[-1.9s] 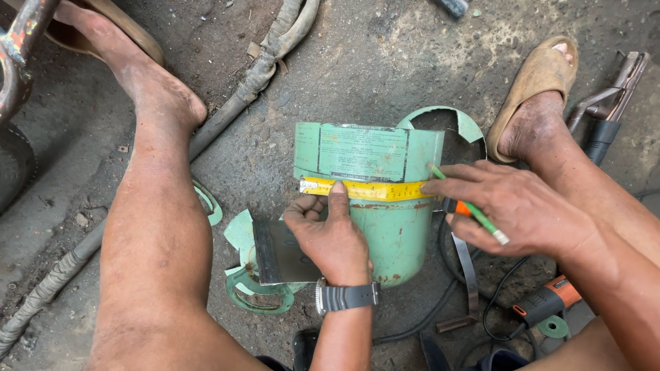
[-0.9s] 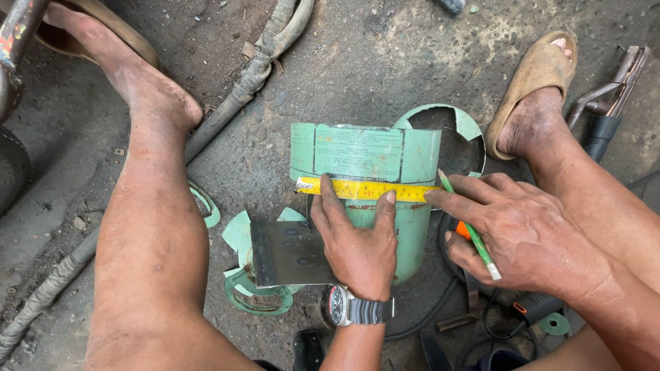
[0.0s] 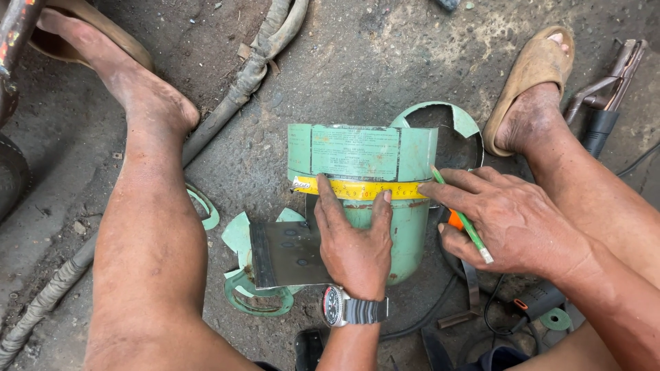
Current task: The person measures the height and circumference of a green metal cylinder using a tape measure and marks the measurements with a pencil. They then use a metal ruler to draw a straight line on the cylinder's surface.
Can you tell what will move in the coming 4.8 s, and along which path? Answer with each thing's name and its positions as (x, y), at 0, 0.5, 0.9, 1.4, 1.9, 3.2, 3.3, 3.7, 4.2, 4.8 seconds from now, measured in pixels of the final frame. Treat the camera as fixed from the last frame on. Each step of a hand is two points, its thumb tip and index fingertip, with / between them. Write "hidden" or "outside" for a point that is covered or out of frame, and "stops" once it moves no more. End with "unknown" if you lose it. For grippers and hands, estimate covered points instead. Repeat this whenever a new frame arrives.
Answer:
orange tape measure with yellow blade: (373, 191) (373, 190) (373, 190) (373, 190) (373, 189) (360, 190) stops
green pencil: (461, 214) (455, 209) (456, 211) (456, 212) (430, 205) (407, 207) (407, 207) (432, 203) stops
right hand: (446, 234)/(425, 187) (442, 229)/(419, 181) (445, 230)/(419, 182) (449, 234)/(420, 183) (431, 211)/(421, 184) (379, 182)/(390, 164) (379, 181)/(391, 164) (408, 180)/(414, 173) (410, 178)/(417, 180) (407, 177)/(415, 181)

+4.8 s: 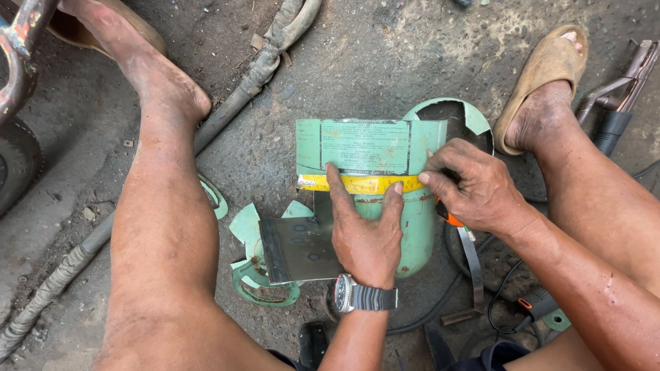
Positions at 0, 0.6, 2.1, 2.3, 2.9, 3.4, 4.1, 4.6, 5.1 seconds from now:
orange tape measure with yellow blade: (377, 184) (382, 186) (376, 185) (379, 184) (380, 184) (402, 185) stops
green pencil: (450, 198) (456, 201) (456, 204) (454, 204) (474, 198) (477, 176) (489, 152) (481, 153) (490, 152)
right hand: (420, 172)/(428, 176) (425, 172)/(432, 176) (411, 172)/(433, 176) (423, 170)/(431, 166) (500, 204)/(446, 141) (469, 177)/(460, 130) (435, 164)/(436, 159) stops

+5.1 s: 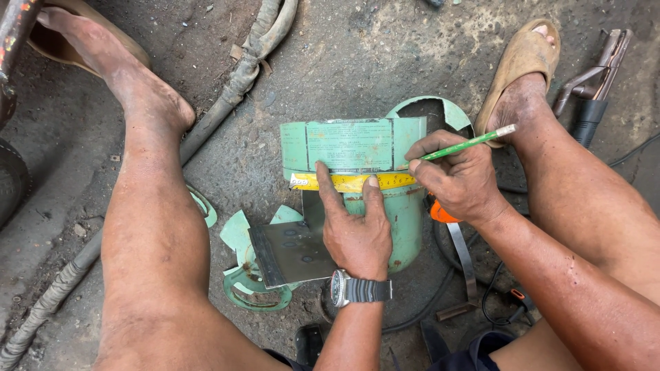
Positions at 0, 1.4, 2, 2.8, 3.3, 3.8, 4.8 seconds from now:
orange tape measure with yellow blade: (384, 181) (353, 187) (355, 184) (396, 184) (437, 228) (432, 247) (364, 202)
green pencil: (461, 146) (390, 205) (392, 202) (470, 190) (494, 228) (464, 239) (514, 222)
left hand: (368, 182)/(315, 164) (360, 197)/(301, 172) (343, 193)/(329, 170) (333, 176)/(322, 180) (383, 235)/(387, 210) (418, 240)/(405, 215) (162, 167)/(146, 168)
right hand: (411, 160)/(408, 156) (374, 181)/(374, 183) (374, 182)/(375, 183) (424, 210)/(463, 155) (448, 234)/(457, 212) (418, 248)/(418, 207) (478, 236)/(468, 204)

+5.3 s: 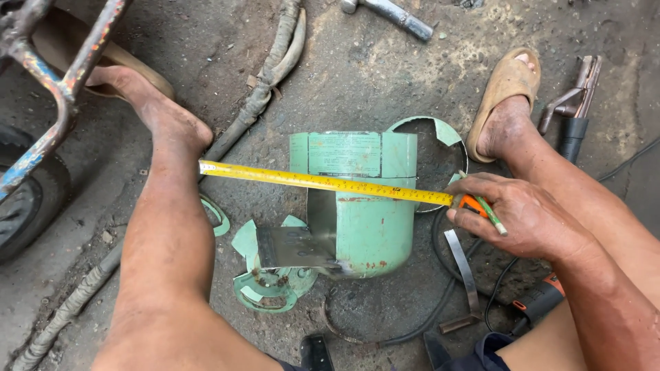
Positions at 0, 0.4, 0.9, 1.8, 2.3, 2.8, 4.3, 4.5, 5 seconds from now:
green pencil: (485, 205) (482, 207) (483, 198) (494, 178) (498, 178) (497, 190) (500, 179) (499, 179) (488, 177)
left hand: (85, 79)/(137, 101) (87, 74)/(135, 82) (336, 207)/(340, 174) (337, 196)/(336, 176) (339, 196)/(339, 177) (333, 199)/(334, 182) (337, 196)/(336, 177) stops
right hand: (453, 216)/(449, 194) (453, 219)/(451, 195) (449, 211)/(443, 196) (462, 197)/(450, 190) (464, 197)/(452, 191) (463, 208)/(452, 193) (467, 199)/(450, 186) (467, 199)/(450, 187) (462, 199)/(445, 186)

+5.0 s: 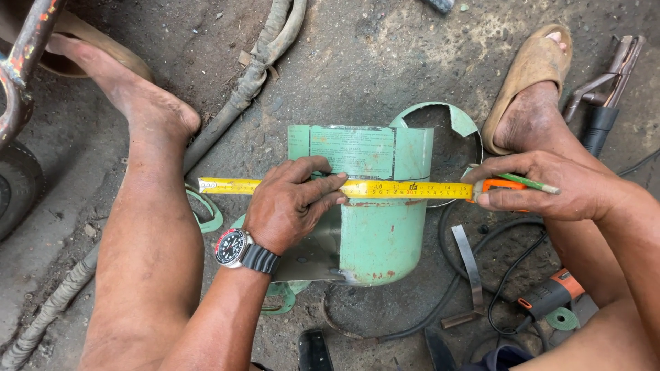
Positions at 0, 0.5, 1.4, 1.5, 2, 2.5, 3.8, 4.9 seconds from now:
orange tape measure with yellow blade: (366, 189) (366, 189) (367, 190) (367, 190) (365, 189) (366, 188) (351, 184) (349, 187)
green pencil: (517, 179) (501, 183) (521, 177) (519, 176) (497, 181) (464, 187) (453, 190) (463, 192)
left hand: (342, 199)/(345, 178) (343, 200)/(346, 177) (343, 200)/(345, 177) (342, 200)/(345, 177) (345, 199)/(346, 177) (346, 194)/(344, 179) (354, 196)/(330, 173) (370, 190)/(336, 174)
right hand: (484, 203)/(464, 186) (470, 203)/(452, 181) (490, 183)/(483, 186) (491, 184)/(485, 187) (468, 185)/(469, 180) (436, 178)/(443, 177) (429, 183)/(439, 183) (440, 186)/(445, 181)

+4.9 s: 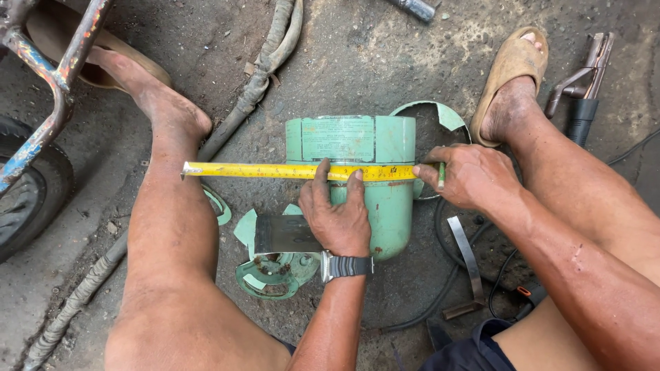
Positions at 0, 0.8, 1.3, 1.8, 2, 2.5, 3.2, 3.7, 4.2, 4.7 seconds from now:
green pencil: (441, 173) (461, 171) (463, 175) (463, 174) (464, 174) (456, 172) (446, 160) (453, 149) (441, 159) (435, 155)
right hand: (419, 168)/(427, 166) (434, 166)/(442, 165) (435, 170)/(442, 166) (436, 169)/(442, 166) (436, 171)/(441, 167) (427, 173)/(426, 168) (421, 166)/(422, 143) (403, 151)/(402, 146) (399, 158)/(401, 155) (396, 157)/(396, 153)

